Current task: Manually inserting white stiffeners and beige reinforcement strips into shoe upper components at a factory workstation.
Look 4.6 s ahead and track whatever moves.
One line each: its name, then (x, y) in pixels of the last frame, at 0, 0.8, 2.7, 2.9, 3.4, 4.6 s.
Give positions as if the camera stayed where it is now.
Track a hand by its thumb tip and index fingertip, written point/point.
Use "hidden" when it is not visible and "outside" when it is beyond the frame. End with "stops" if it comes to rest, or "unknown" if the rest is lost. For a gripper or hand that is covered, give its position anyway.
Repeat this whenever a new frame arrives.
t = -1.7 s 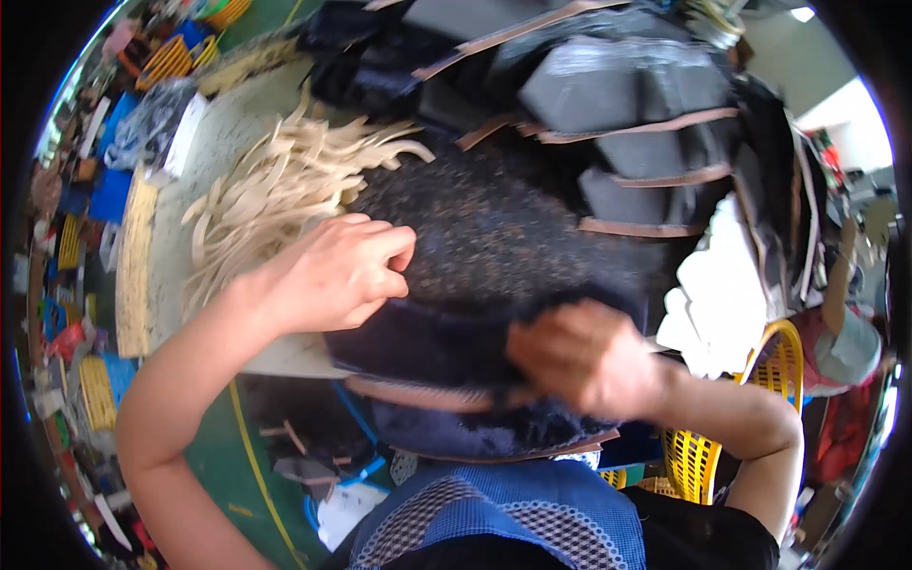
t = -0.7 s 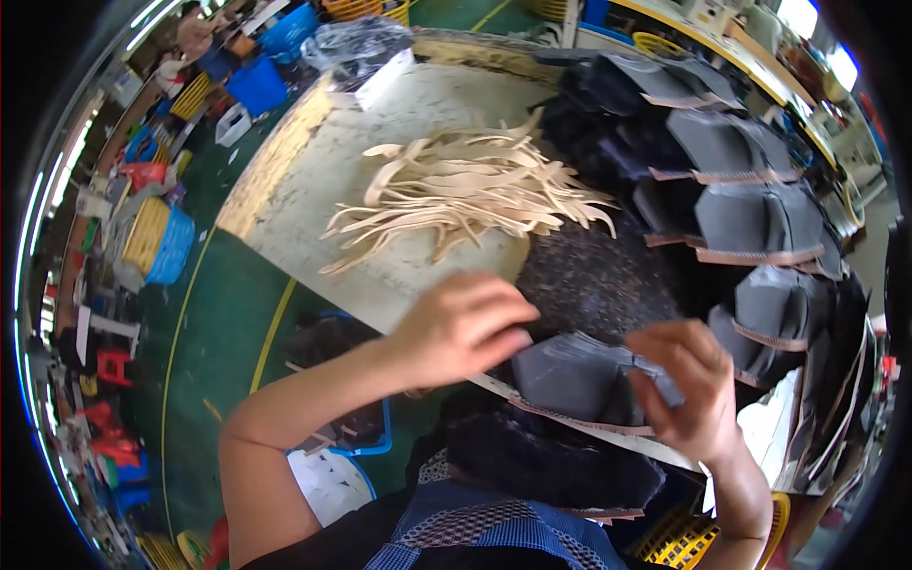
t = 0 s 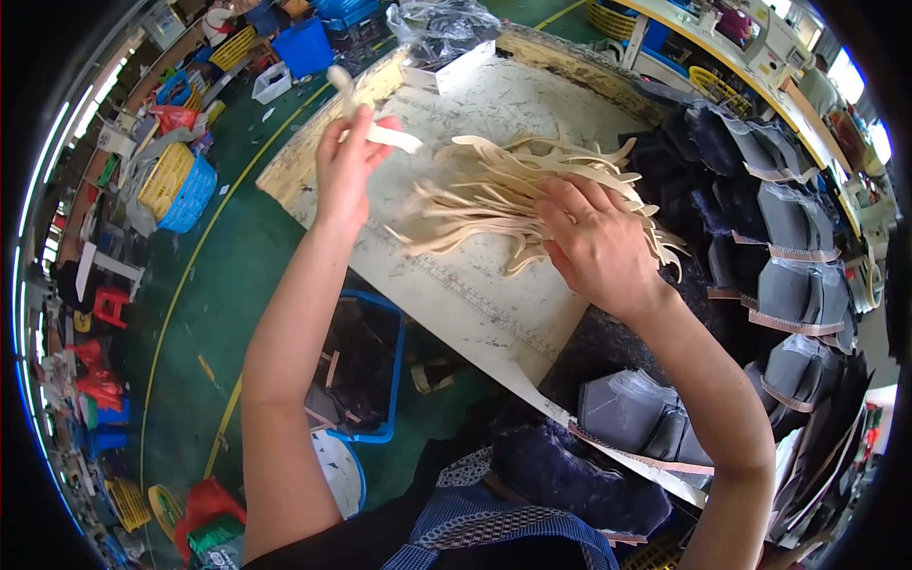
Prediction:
gray shoe upper with navy lining and brown trim: (653, 418) (653, 418) (653, 434) (636, 456) (634, 455) (622, 450)
beige reinforcement strip: (363, 125) (604, 189) (732, 451) (684, 441) (672, 428) (667, 431)
beige reinforcement strip: (349, 103) (559, 170) (529, 222) stops
left hand: (370, 107)/(376, 116) (566, 158)/(571, 159) (632, 406)/(635, 378) (635, 435)/(653, 402) (632, 424)/(642, 409) (642, 436)/(663, 413)
right hand: (556, 242)/(547, 204) (606, 190)/(600, 184) (724, 453)/(723, 449) (670, 443)/(673, 435) (675, 438)/(686, 410) (682, 443)/(689, 433)

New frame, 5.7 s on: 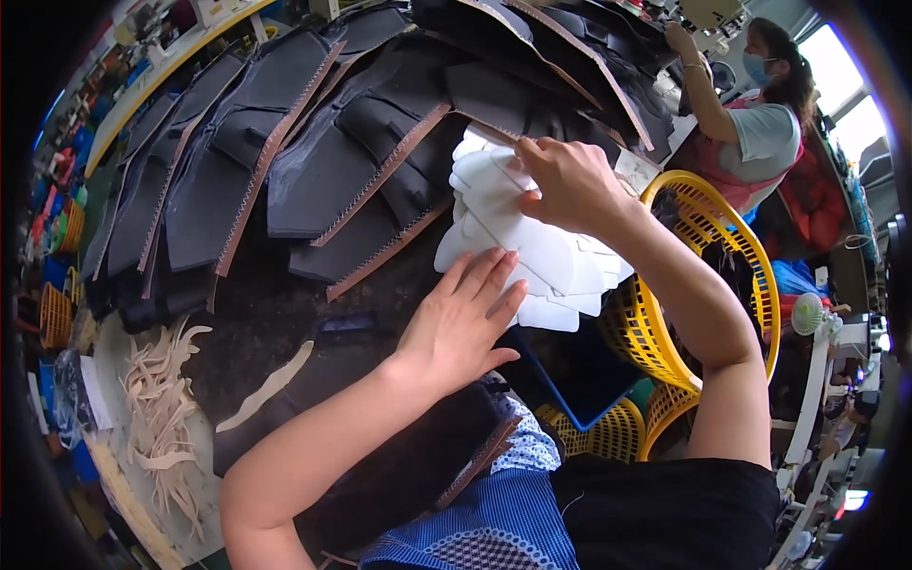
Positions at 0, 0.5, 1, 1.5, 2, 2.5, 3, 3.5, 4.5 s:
gray shoe upper with navy lining and brown trim: (306, 388) (306, 388) (306, 388) (306, 388) (311, 411) stops
white notched stiffener: (520, 228) (616, 124) (418, 244) (418, 477) (376, 468) (367, 494) (308, 407) (302, 419) (301, 418)
white notched stiffener: hidden (656, 120) (594, 182) hidden hidden hidden hidden hidden hidden
left hand: (513, 352)/(522, 282) (526, 326)/(521, 249) (360, 205)/(390, 214) (400, 504)/(374, 479) (289, 456)/(278, 446) (327, 562)/(306, 495) (259, 416)/(260, 436) (292, 451)/(250, 428) (318, 445)/(305, 434)
right hand: (531, 196)/(530, 161) (679, 103)/(666, 99) (639, 176)/(628, 162) (438, 498)/(399, 435) (387, 445)/(381, 440) (424, 460)/(422, 453) (301, 364)/(332, 363) (331, 385)/(309, 360) (338, 418)/(304, 405)

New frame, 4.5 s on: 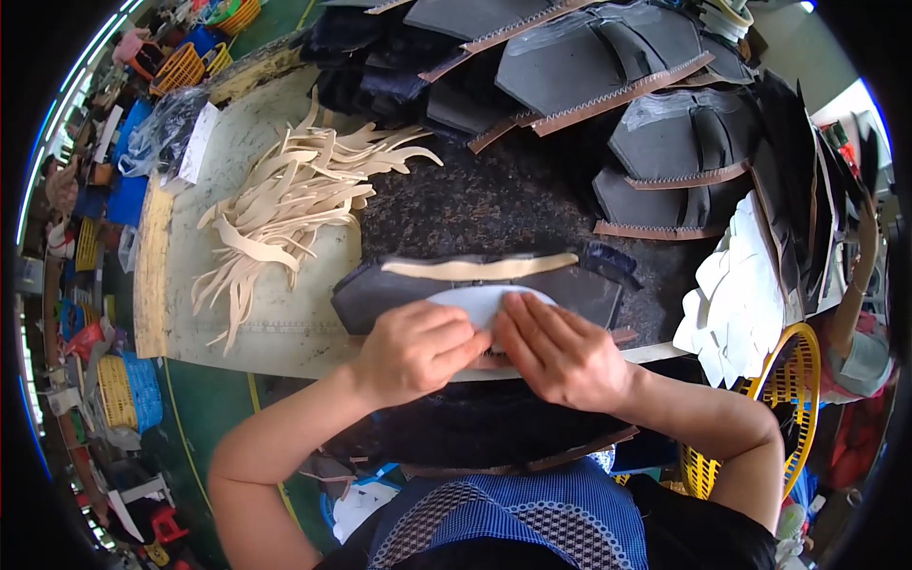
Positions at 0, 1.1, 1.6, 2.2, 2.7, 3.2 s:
gray shoe upper with navy lining and brown trim: (482, 302) (506, 322) (493, 343) (478, 323) (496, 343) (492, 415)
white notched stiffener: (487, 311) (497, 349) (497, 349) (497, 349) hidden hidden
left hand: (481, 345)/(483, 329) (534, 275)/(504, 256) (522, 364)/(520, 348) (427, 301)/(434, 275) (372, 308)/(417, 308) (404, 287)/(436, 277)
right hand: (526, 335)/(512, 303) (543, 392)/(545, 329) (627, 358)/(628, 294) (540, 322)/(519, 290) (502, 398)/(457, 333) (556, 439)/(538, 417)

